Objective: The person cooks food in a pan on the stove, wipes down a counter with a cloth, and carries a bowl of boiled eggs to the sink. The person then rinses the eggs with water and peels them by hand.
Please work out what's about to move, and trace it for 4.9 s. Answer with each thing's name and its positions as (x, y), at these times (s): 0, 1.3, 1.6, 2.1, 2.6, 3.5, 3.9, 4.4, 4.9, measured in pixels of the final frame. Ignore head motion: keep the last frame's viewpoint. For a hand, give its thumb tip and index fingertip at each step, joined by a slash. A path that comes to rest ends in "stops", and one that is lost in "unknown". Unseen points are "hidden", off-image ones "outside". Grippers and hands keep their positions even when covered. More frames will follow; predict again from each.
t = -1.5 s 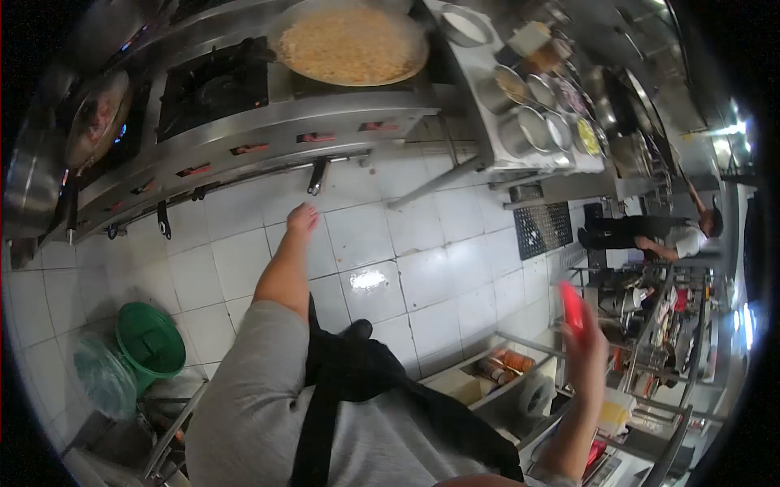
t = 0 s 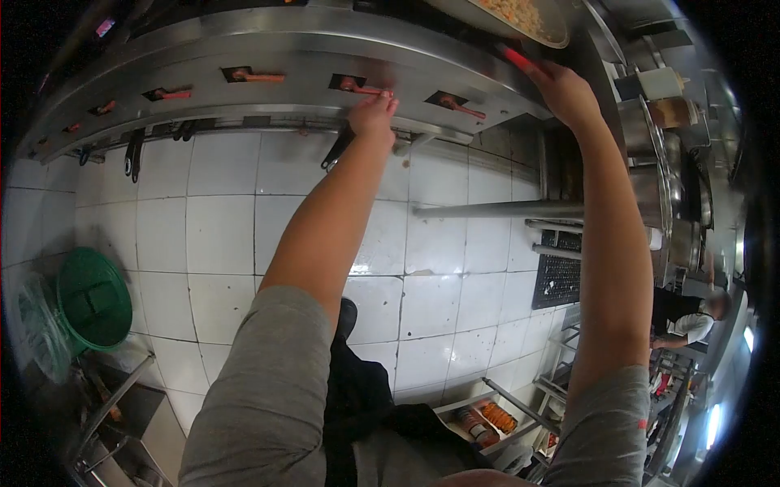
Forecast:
red long-neck lighter: (517, 58) (475, 287) (466, 295) (464, 298) (464, 301) (459, 301) (462, 350) hidden hidden
left hand: (386, 91)/(385, 93) (385, 92)/(384, 94) (386, 92)/(384, 93) (386, 91)/(383, 94) (388, 92)/(384, 95) (390, 92)/(386, 97) (359, 309)/(347, 281) (289, 358)/(297, 346) (276, 349)/(284, 316)
right hand: (528, 69)/(537, 69) (487, 315)/(488, 304) (480, 324)/(481, 312) (477, 327)/(479, 317) (477, 329)/(480, 317) (474, 331)/(477, 317) (474, 382)/(489, 363) unknown

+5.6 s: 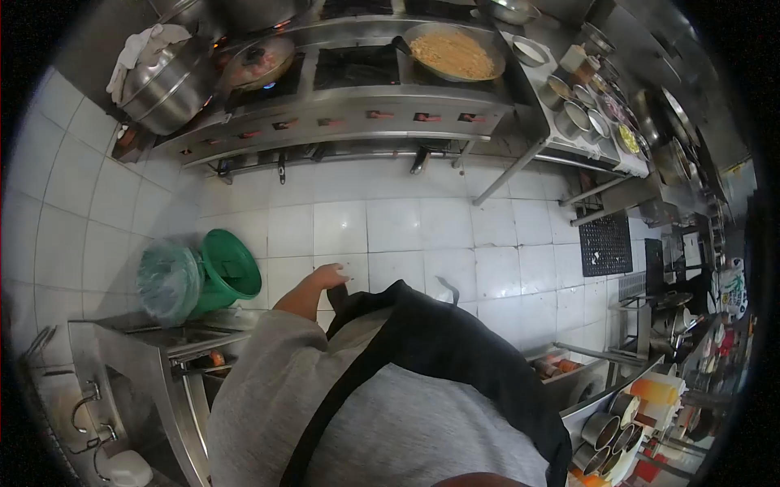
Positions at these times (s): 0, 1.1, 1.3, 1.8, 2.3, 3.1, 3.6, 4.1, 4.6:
glass pan lid with black knob: (257, 61) (257, 61) (254, 65) (259, 57) (283, 18) (251, 63) (245, 62) (245, 62) hidden
left hand: (348, 279)/(342, 268) (212, 138)/(207, 139) (223, 109)/(218, 114) (231, 106)/(228, 114) (232, 106)/(231, 112) (232, 105)/(229, 113) (228, 196)/(235, 204) (295, 296)/(298, 304) (283, 438)/(290, 445)

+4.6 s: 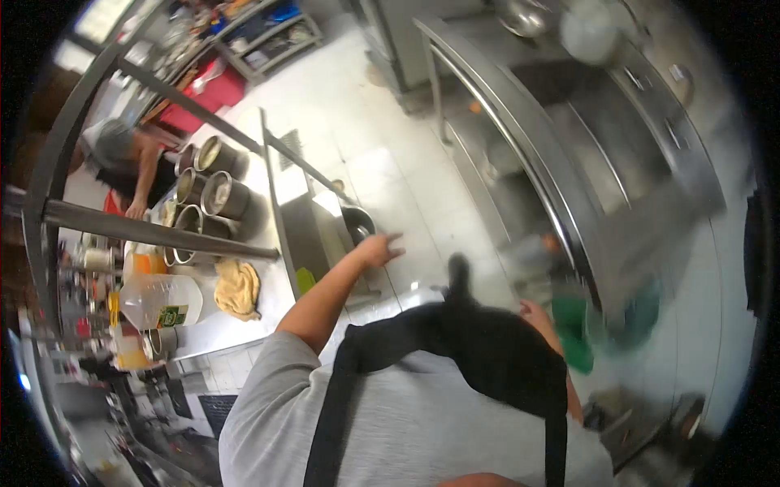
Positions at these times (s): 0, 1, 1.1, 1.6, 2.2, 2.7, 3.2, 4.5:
steel strainer bowl of eggs: hidden (158, 79) (158, 79) (158, 79) (158, 79) (158, 79) (158, 79) (177, 61)
left hand: (402, 254)/(397, 238) (288, 74)/(287, 79) (276, 74)/(276, 81) (261, 134)/(264, 138) (209, 114)/(210, 120) (189, 120)/(189, 125) (171, 108)/(173, 111) (159, 77)/(157, 77)
right hand: (513, 315)/(522, 302) (398, 93)/(403, 93) (380, 80)/(384, 80) (279, 42)/(282, 44) (271, 56)/(275, 56) (195, 68)/(199, 70) (168, 68)/(168, 72) (172, 71)/(174, 72)

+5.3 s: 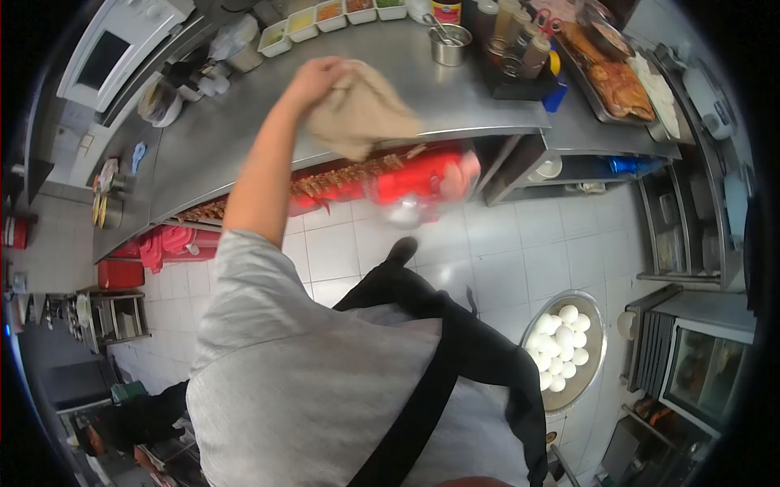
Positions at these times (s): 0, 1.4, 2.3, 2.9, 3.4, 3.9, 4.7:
steel strainer bowl of eggs: (563, 351) (486, 254) (517, 296) (522, 296) (543, 326) (575, 431) outside
beige cloth: (358, 113) (344, 216) (466, 235) (460, 72) (410, 71) hidden hidden
pink rag: (453, 178) (453, 178) (488, 228) (482, 71) (428, 66) hidden hidden
left hand: (348, 66)/(347, 65) (341, 212)/(345, 204) (472, 236)/(473, 237) (449, 71)/(464, 59) (436, 61)/(442, 46) (625, 286)/(638, 290) (651, 420)/(656, 416)
right hand: (526, 403)/(522, 407) (450, 312)/(452, 311) (498, 316)/(493, 318) (481, 326)/(478, 323) (503, 342)/(508, 337) (542, 433)/(546, 430) outside

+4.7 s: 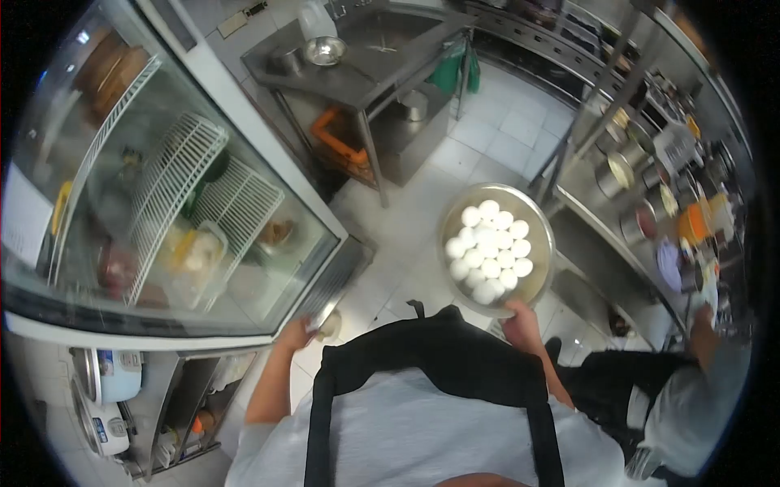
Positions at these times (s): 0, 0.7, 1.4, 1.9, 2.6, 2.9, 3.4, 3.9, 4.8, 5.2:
steel strainer bowl of eggs: (496, 250) (426, 27) (375, 40) (388, 89) (392, 74) stops
perforated steel colander: hidden outside outside outside outside outside outside outside (410, 23) (409, 18)
small steel bowl: hidden outside outside outside outside (255, 1) (255, 1) (255, 1) hidden hidden
left hand: (318, 331)/(312, 314) (330, 134)/(321, 121) outside outside outside outside outside outside (391, 53)/(385, 56) (386, 44)/(376, 38)
right hand: (509, 302)/(506, 295) (447, 52)/(446, 54) (396, 45)/(396, 46) (405, 86)/(406, 90) (401, 46)/(403, 49) outside outside outside (421, 14)/(420, 18) (416, 14)/(413, 10)

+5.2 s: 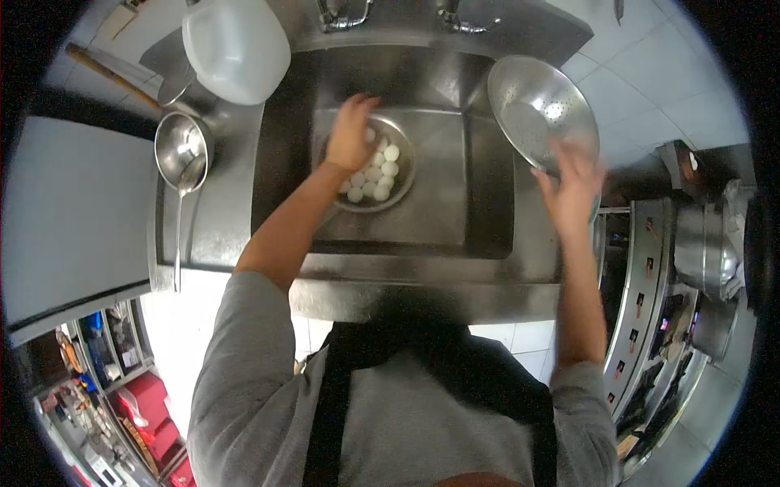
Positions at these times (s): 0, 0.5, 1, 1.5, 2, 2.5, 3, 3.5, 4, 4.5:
perforated steel colander: (542, 114) (399, 115) (430, 131) (361, 123) (394, 151) (396, 148) (304, 180) (200, 225) (197, 231) (207, 249)
white boiled egg: hidden hidden hidden hidden hidden hidden hidden (385, 171) (403, 159) (556, 194)
left hand: (382, 135)/(377, 99) (380, 85)/(378, 83) (413, 129)/(415, 115) (312, 120)/(312, 116) (382, 104)/(388, 107) (355, 125)/(359, 129) (254, 199)/(262, 196) (216, 278)/(203, 272) (257, 286)/(225, 266) (397, 231)/(399, 209)
right hand: (543, 164)/(555, 143) (470, 26)/(483, 23) (447, 66)/(436, 85) (408, 113)/(419, 101) (396, 94)/(399, 93) (476, 43)/(484, 40) (481, 35)/(477, 41) (379, 194)/(375, 185) (402, 154)/(394, 154) (543, 193)/(566, 182)

